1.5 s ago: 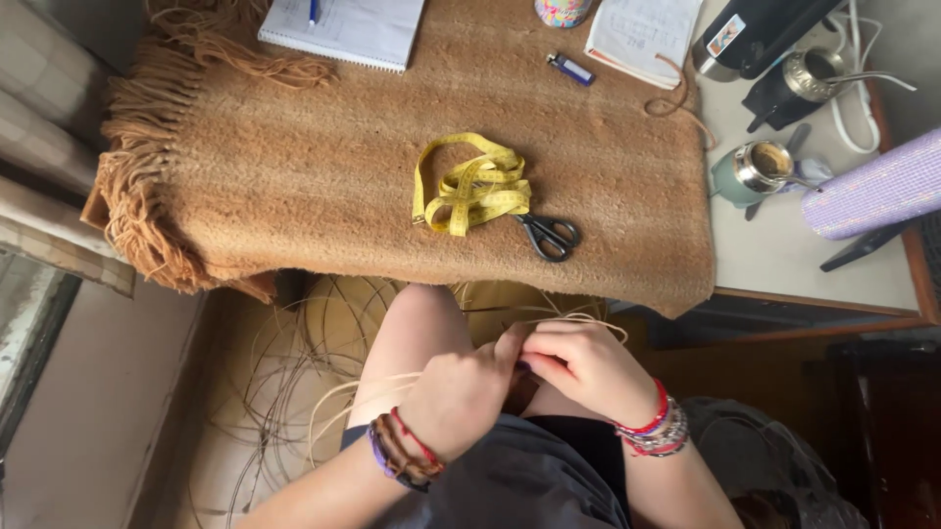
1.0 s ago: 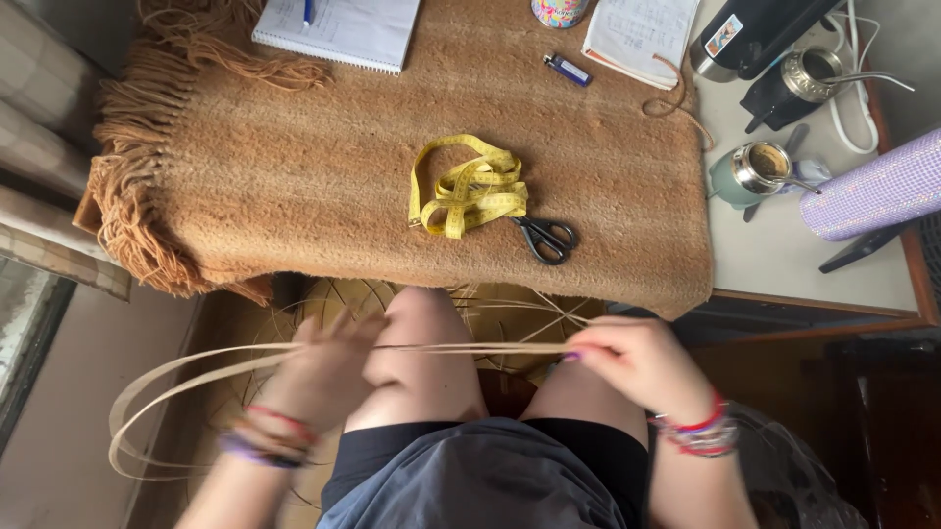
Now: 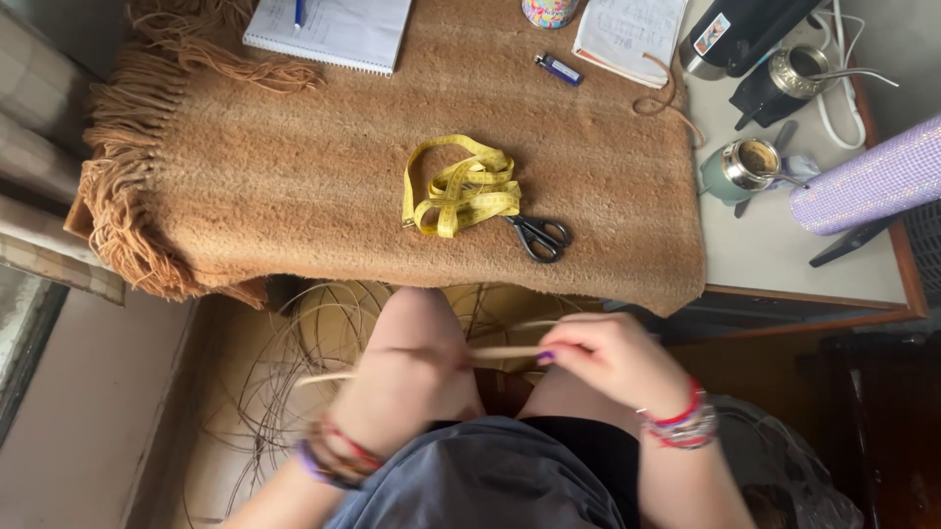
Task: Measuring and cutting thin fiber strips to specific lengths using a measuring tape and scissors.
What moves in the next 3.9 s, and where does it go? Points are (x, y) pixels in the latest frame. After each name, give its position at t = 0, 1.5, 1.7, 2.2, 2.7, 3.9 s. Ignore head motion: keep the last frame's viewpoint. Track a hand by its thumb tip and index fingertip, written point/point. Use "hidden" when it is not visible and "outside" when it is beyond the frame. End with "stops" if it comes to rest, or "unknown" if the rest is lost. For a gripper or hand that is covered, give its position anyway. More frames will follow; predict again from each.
bunch of thin beige fiber strips: (500, 353) (497, 312) (477, 305) (457, 306) (493, 355) (506, 313)
black-handled scissors: (526, 228) (528, 232) (524, 231) (544, 360) (512, 375) (558, 218)
left hand: (449, 373)/(452, 364) (480, 328)/(481, 337) (455, 322)/(464, 325) (449, 322)/(465, 339) (489, 364)/(495, 395) (503, 320)/(519, 339)
right hand: (545, 353)/(543, 357) (546, 258)/(542, 234) (543, 251)/(539, 215) (551, 375)/(537, 379) (505, 407)/(492, 398) (511, 336)/(503, 333)

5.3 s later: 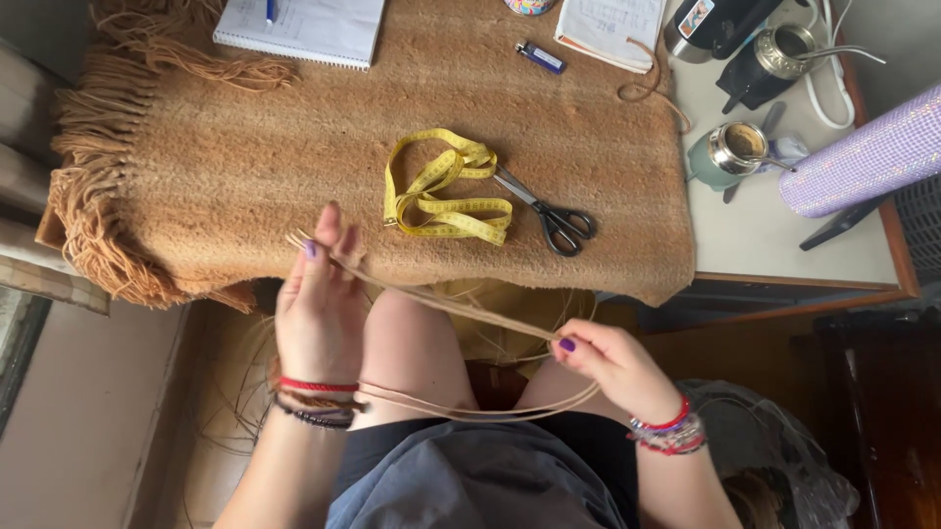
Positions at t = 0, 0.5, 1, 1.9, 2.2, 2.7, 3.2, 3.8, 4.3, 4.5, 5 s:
bunch of thin beige fiber strips: (456, 309) (515, 347) (469, 350) (526, 351) (490, 320) (499, 346) (499, 361) (491, 373) (478, 335) (485, 371) (478, 336)
left hand: (309, 247)/(322, 230) (465, 353)/(474, 353) (398, 372)/(396, 353) (530, 381)/(519, 332) (341, 336)/(349, 324) (440, 361)/(440, 364) (498, 390)/(478, 318) (451, 398)/(433, 324) (361, 358)/(343, 360) (447, 404)/(432, 329) (354, 350)/(363, 343)
right hand: (560, 337)/(556, 361) (560, 348)/(545, 355) (573, 349)/(568, 361) (537, 365)/(543, 372) (628, 340)/(635, 356) (555, 345)/(540, 348) (520, 361)/(516, 360) (538, 368)/(535, 370) (600, 348)/(591, 345) (534, 366)/(528, 369) (601, 345)/(589, 347)

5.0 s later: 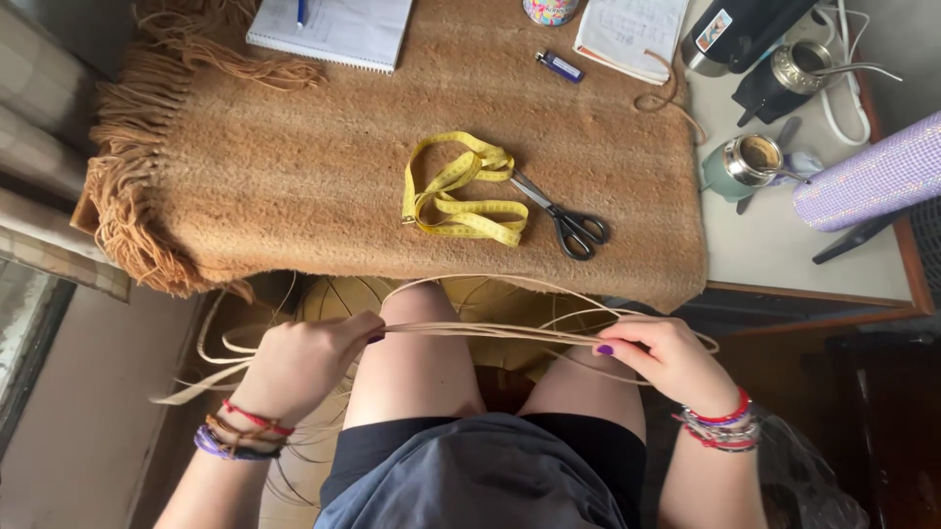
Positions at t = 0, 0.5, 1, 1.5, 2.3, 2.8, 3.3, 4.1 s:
bunch of thin beige fiber strips: (488, 331) (514, 344) (521, 350) (474, 334) (480, 326) (485, 343) (488, 329) (503, 330)
left hand: (367, 339)/(375, 332) (453, 361)/(447, 361) (523, 374)/(511, 321) (427, 343)/(415, 350) (431, 336)/(425, 336) (439, 351)/(433, 352) (369, 338)/(362, 338) (378, 337)/(395, 330)
right hand: (610, 345)/(597, 347) (575, 353)/(563, 352) (527, 351)/(528, 354) (539, 361)/(533, 295) (527, 352)/(538, 303) (519, 362)/(527, 299) (587, 343)/(589, 355) (609, 339)/(613, 352)

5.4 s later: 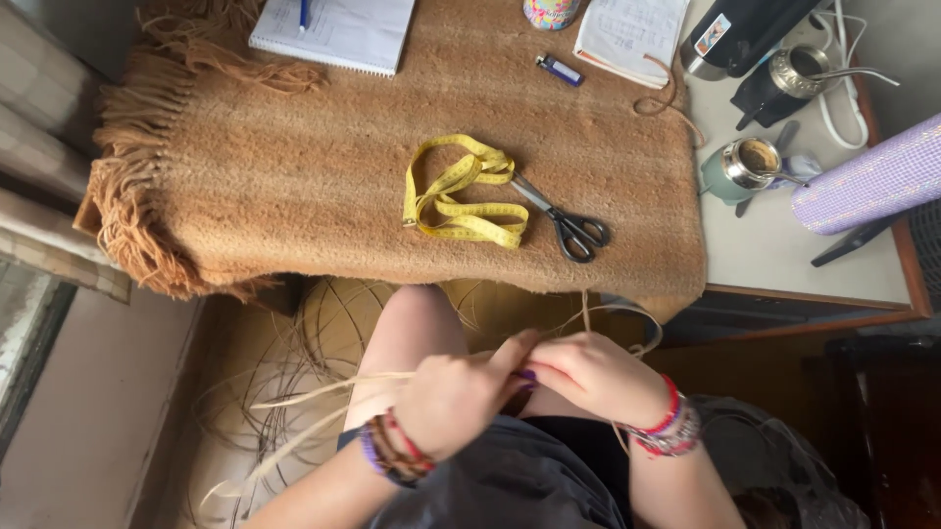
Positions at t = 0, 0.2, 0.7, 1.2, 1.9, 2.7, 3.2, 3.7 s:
bunch of thin beige fiber strips: (520, 373) (508, 333) (501, 376) (476, 338) (516, 324) (474, 307) (505, 347) (508, 335)
black-handled scissors: (557, 216) (557, 216) (557, 216) (557, 216) (557, 216) (561, 362) (539, 362) (550, 354)
left hand: (519, 381)/(528, 334) (403, 347)/(428, 327) (511, 404)/(508, 327) (360, 355)/(363, 355) (505, 338)/(498, 342) (460, 322)/(464, 337) (489, 358)/(486, 383) (489, 350)/(497, 376)
right hand: (531, 369)/(540, 378) (593, 346)/(597, 357) (512, 370)/(518, 370) (592, 343)/(596, 360) (581, 267)/(574, 246) (588, 406)/(550, 403) (531, 395)/(518, 393) (546, 389)/(539, 395)

